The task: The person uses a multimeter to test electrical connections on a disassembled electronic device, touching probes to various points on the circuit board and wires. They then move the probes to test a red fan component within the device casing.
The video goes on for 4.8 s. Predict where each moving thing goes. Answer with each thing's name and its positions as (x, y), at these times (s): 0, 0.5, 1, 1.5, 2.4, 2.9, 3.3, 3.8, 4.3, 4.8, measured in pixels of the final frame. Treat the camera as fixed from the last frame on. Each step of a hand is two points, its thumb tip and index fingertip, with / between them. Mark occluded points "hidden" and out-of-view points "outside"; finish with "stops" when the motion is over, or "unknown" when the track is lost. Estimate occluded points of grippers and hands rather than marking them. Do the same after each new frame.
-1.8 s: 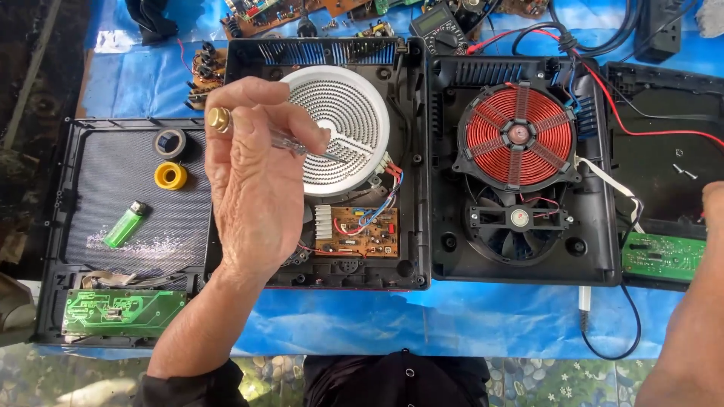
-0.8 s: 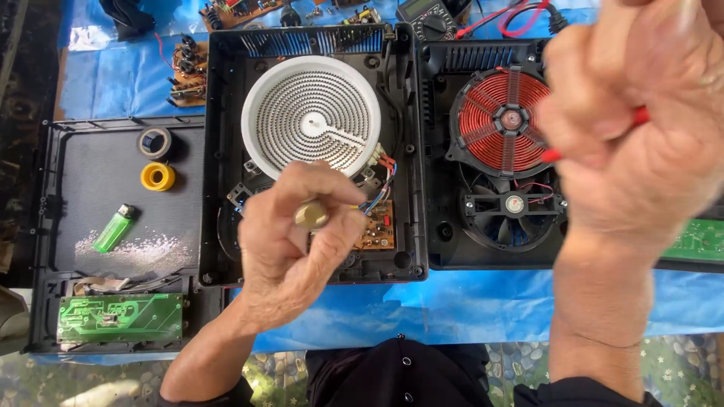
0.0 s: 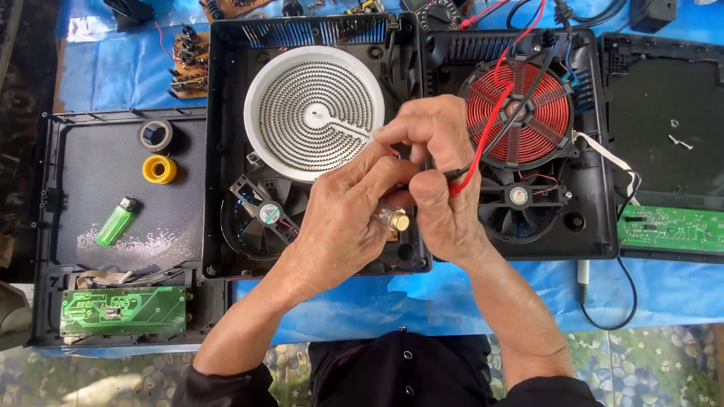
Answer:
clear tester screwdriver with brass cap: (387, 217) (301, 198) (300, 217) (303, 220) stops
red multimeter probe: (455, 189) (447, 170) (415, 155) (415, 152) (415, 155) (415, 156) (413, 156) (417, 156) (412, 159) (410, 161)
black multimeter probe: (439, 175) (306, 160) (308, 198) (313, 207) (320, 210) stops
left hand: (394, 185)/(414, 181) (317, 165)/(310, 176) (319, 199)/(323, 201) (323, 207)/(326, 205) (323, 212)/(327, 207) stops
right hand: (432, 186)/(385, 139) (430, 173)/(433, 174) (412, 152)/(406, 150) (412, 149)/(406, 146) (412, 151)/(408, 149) (415, 152)/(410, 150) (412, 153)/(407, 150) (413, 154)/(407, 150) (406, 160)/(402, 153) (407, 162)/(402, 156)

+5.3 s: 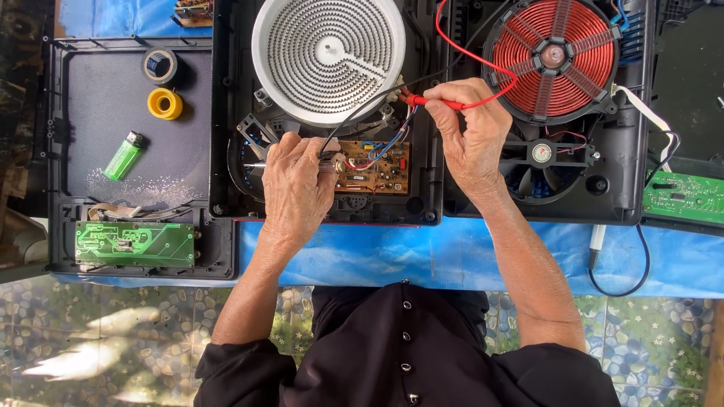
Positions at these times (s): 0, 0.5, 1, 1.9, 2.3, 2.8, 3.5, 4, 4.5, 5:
clear tester screwdriver with brass cap: (310, 166) (311, 166) (299, 172) (380, 217) (362, 231) (225, 290) (403, 270) (474, 237) (478, 228) (483, 236)
red multimeter probe: (434, 102) (436, 99) (440, 99) (422, 193) (436, 235) (505, 211) (524, 216) (540, 214) (542, 208) (486, 166)
black multimeter probe: (328, 155) (323, 154) (314, 158) (401, 205) (424, 230) (494, 202) (515, 204) (538, 201) (535, 197) (474, 159)
left hand: (330, 158)/(336, 152) (332, 155)/(333, 153) (334, 163)/(339, 160) (413, 220)/(401, 198) (409, 251)/(399, 210) (254, 274)/(246, 242) (398, 291)/(402, 293) (485, 269)/(477, 259) (493, 260)/(490, 246) (474, 174)/(475, 143)
right hand: (428, 97)/(425, 94) (428, 97)/(424, 90) (445, 95)/(435, 89) (414, 206)/(391, 183) (428, 242)/(422, 232) (535, 210)/(519, 195) (553, 216)/(530, 204) (555, 208)/(540, 200) (559, 203)/(545, 195) (479, 154)/(473, 146)

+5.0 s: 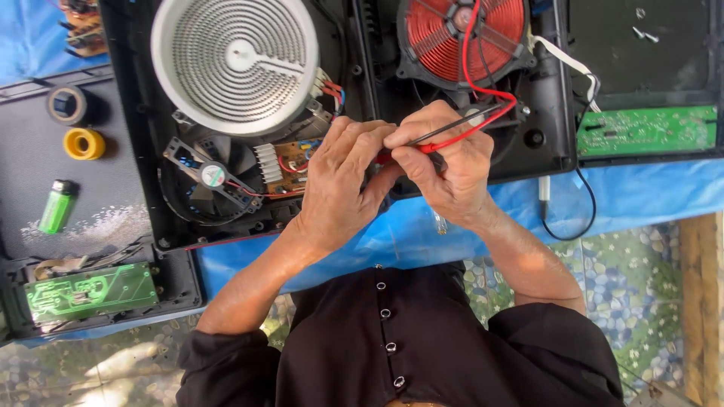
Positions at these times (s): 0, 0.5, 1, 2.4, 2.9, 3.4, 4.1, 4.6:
red multimeter probe: (408, 151) (358, 98) (348, 91) (345, 92) (347, 92) (347, 91) (347, 99) (361, 98)
black multimeter probe: (398, 146) (270, 96) (266, 113) (258, 153) stops
left hand: (405, 159)/(397, 129) (297, 89)/(300, 80) (283, 113)/(285, 96) (274, 149)/(276, 141) (270, 151)/(274, 145) stops
right hand: (399, 142)/(393, 134) (348, 105)/(345, 93) (348, 94)/(340, 86) (348, 98)/(336, 91) (349, 96)/(339, 88) (351, 97)/(341, 90) (349, 101)/(341, 91) (359, 99)/(353, 93)

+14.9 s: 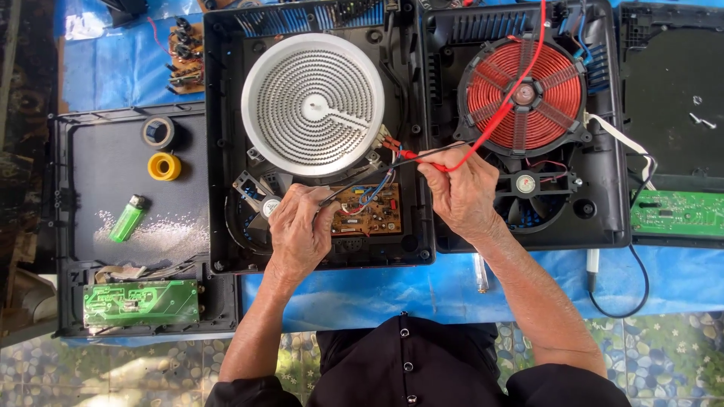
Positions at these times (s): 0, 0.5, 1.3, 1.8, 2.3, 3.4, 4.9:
right hand: (422, 164)/(424, 160) (422, 162)/(423, 157) (423, 162)/(423, 158) (423, 161)/(424, 158) (421, 160)/(425, 155) (419, 160)/(418, 157) (414, 162)/(407, 154)

